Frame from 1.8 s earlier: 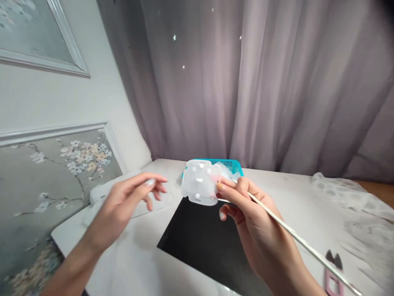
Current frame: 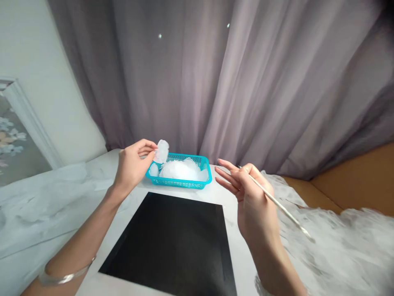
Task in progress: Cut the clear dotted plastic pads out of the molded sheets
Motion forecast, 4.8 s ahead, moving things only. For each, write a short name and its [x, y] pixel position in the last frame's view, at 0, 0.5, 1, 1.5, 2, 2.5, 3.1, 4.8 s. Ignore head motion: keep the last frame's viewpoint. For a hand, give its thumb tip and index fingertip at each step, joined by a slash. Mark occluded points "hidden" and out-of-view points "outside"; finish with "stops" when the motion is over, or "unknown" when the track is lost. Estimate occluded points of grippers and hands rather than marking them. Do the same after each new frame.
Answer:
white craft knife: [276, 202] [289, 204] [257, 190] [252, 205] [176, 210] [188, 268] [255, 209] [311, 201]
translucent molded sheet of pads: [43, 206] [43, 206] [21, 185] outside hidden hidden [171, 292] [71, 254]
left hand: [158, 149]/[159, 146] [157, 174]/[162, 166] unknown
right hand: [231, 165]/[242, 183] [234, 166]/[246, 184] [223, 172]/[236, 192] [210, 173]/[227, 194] [153, 207]/[174, 211] [127, 241]/[173, 223] [217, 186]/[246, 200] [270, 197]/[277, 197]

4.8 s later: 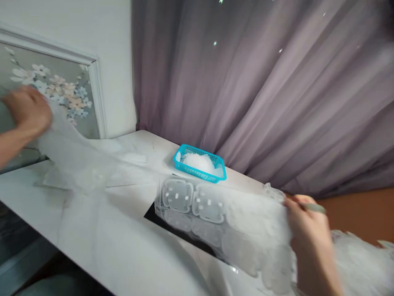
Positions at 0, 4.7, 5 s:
white craft knife: [310, 207] [131, 202] [132, 205]
translucent molded sheet of pads: [169, 193] [156, 198] [158, 200]
left hand: [79, 108]/[95, 95] [127, 183]/[114, 187] [126, 190]/[116, 196]
right hand: [279, 199]/[284, 200] [138, 189]/[134, 191] [134, 192]/[133, 199]

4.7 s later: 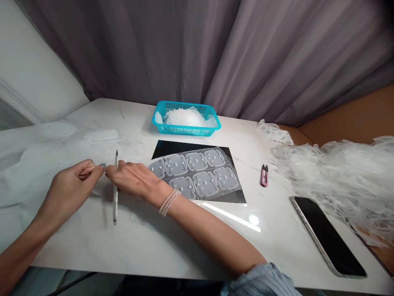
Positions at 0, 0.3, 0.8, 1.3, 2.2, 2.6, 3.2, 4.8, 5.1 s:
white craft knife: [116, 187] [122, 189] [117, 173] [119, 148] [252, 214] [290, 212] [230, 180] [293, 165] [285, 177]
translucent molded sheet of pads: [148, 173] [151, 174] [152, 175] [155, 174] [176, 178] [177, 179] [178, 182] stops
clear dotted plastic pad: [215, 158] [215, 158] [215, 158] [215, 158] [215, 158] [215, 158] [215, 158] [253, 152] [242, 149]
left hand: [101, 170]/[83, 180] [103, 178]/[92, 189] [99, 178]/[92, 194] [115, 183]/[111, 178] [148, 200]/[168, 195] unknown
right hand: [118, 171]/[115, 175] [116, 177]/[120, 183] [116, 163]/[122, 167] [102, 146]/[121, 138] [250, 193]/[239, 189] [270, 185]/[260, 179] [216, 166]/[213, 169] [268, 156]/[261, 151] [257, 160]/[249, 152]

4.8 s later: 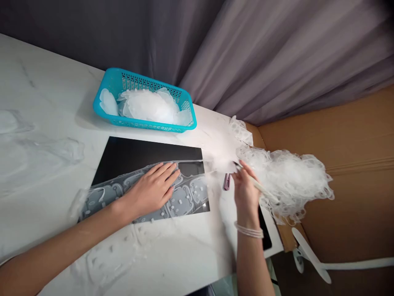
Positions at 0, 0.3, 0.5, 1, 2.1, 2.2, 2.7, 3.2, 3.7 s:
white craft knife: [254, 182] [249, 206] [247, 239] [218, 176] [237, 197] [245, 195] [245, 209] [209, 234] [203, 244]
clear dotted plastic pad: [223, 163] [215, 169] [186, 190] [191, 178] [179, 167] [177, 166] [153, 110] stops
left hand: [172, 185]/[180, 172] [185, 176]/[187, 173] [192, 173]/[193, 180] [188, 178]/[186, 180] [171, 152]/[182, 154] [173, 156]/[181, 154] [175, 143]/[182, 121] [187, 211]/[193, 198] [187, 211]/[193, 199]
right hand: [235, 169]/[230, 162] [227, 182]/[221, 171] [230, 203]/[200, 180] [206, 165]/[214, 173] [228, 170]/[216, 178] [243, 171]/[227, 173] [234, 184]/[230, 175] [200, 211]/[194, 201] [199, 217]/[193, 207]

